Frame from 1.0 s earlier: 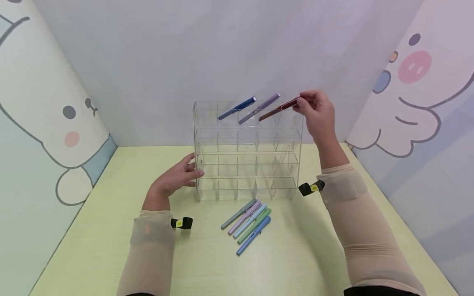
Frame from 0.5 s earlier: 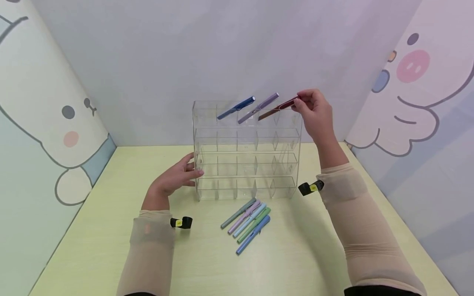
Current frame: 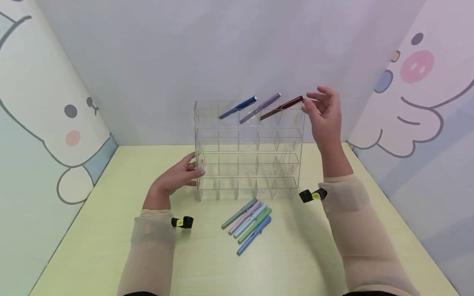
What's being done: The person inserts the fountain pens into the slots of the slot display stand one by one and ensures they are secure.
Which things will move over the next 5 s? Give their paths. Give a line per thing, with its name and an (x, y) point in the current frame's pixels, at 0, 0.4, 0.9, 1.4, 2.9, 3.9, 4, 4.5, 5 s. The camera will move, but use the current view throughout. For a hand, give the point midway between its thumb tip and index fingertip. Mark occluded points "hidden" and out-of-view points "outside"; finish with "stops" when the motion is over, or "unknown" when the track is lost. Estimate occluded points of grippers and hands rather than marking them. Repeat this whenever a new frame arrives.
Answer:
cornflower blue fountain pen: (254, 236) (254, 236) (254, 236) (254, 236) (254, 236) (252, 228) (253, 226) (252, 218) (255, 211)
right hand: (314, 92) (323, 114) (318, 135) (308, 145) (268, 223) (275, 220) (274, 220) (261, 210) (261, 199)

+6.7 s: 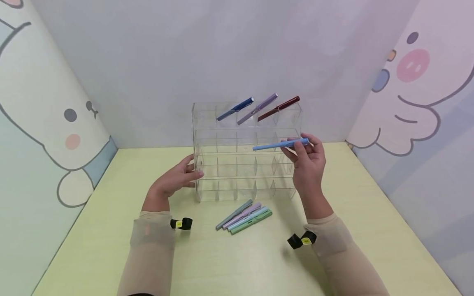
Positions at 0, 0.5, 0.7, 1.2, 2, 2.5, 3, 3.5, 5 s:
cornflower blue fountain pen: (281, 145) (272, 122) (264, 122) (251, 126) (238, 136) stops
right hand: (302, 137) (291, 112) (281, 109) (262, 112) (247, 124) (246, 125) (249, 122) (272, 119) (273, 186)

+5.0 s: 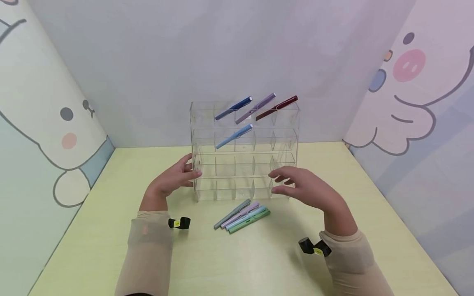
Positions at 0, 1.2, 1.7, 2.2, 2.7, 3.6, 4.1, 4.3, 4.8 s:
light green fountain pen: (250, 221) (250, 221) (248, 220) (250, 218) (247, 212) (255, 201) (258, 185) (260, 178) (268, 164)
right hand: (271, 185) (265, 218) (267, 218) (268, 215) (258, 206) (261, 190) (270, 174) (274, 167) (287, 155)

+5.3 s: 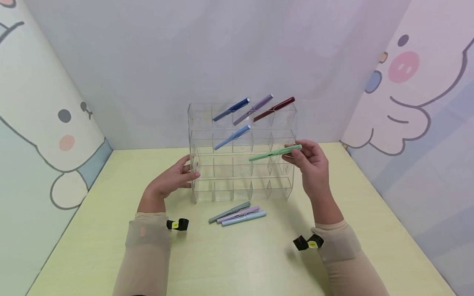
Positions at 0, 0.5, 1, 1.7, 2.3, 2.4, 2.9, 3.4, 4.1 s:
light green fountain pen: (276, 153) (284, 139) (277, 128) (260, 135) (254, 137) stops
right hand: (297, 147) (306, 133) (296, 121) (275, 125) (267, 126) (267, 127) (265, 127) (265, 128) (282, 130)

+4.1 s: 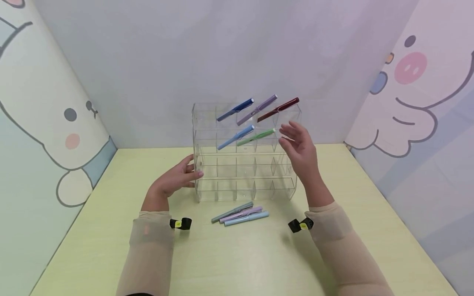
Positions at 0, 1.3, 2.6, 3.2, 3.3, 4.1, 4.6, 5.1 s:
pale sky-blue fountain pen: (247, 219) (247, 219) (247, 219) (248, 219) (248, 218) (248, 207) (258, 183) (286, 154)
right hand: (286, 131) (277, 172) (263, 219) (266, 218) (267, 217) (254, 202) (267, 173) (305, 145)

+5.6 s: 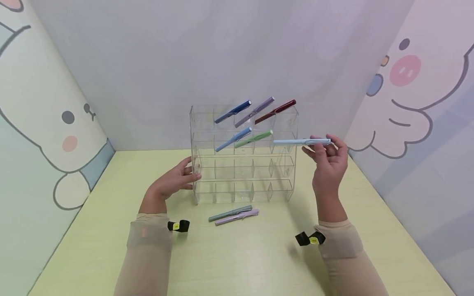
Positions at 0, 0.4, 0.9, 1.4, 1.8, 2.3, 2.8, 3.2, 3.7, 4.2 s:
pale sky-blue fountain pen: (302, 142) (300, 136) (287, 133) (274, 138) stops
right hand: (325, 140) (323, 131) (307, 123) (292, 127) (292, 128) (291, 127) (305, 125) (312, 132) (296, 147) (263, 173)

